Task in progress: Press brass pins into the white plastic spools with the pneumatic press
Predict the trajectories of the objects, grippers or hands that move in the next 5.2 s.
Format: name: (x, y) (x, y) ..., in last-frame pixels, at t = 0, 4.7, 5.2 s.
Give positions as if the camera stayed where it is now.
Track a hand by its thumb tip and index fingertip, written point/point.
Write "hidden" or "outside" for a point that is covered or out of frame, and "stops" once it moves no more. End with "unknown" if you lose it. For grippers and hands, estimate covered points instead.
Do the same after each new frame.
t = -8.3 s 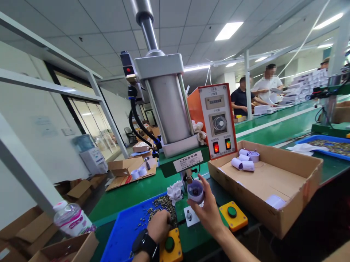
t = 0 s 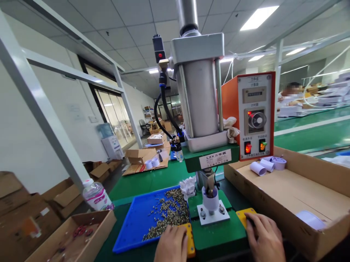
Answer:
right hand: (248, 223)/(248, 216) (248, 224)/(248, 214) (229, 208)/(230, 191)

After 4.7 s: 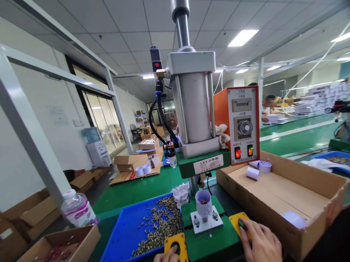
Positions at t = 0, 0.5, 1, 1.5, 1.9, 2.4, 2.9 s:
right hand: (242, 231)/(242, 220) (224, 215)/(224, 198) (201, 211)/(203, 188) (201, 210)/(202, 187) (202, 212)/(203, 188) (231, 220)/(230, 205) (243, 231)/(240, 218)

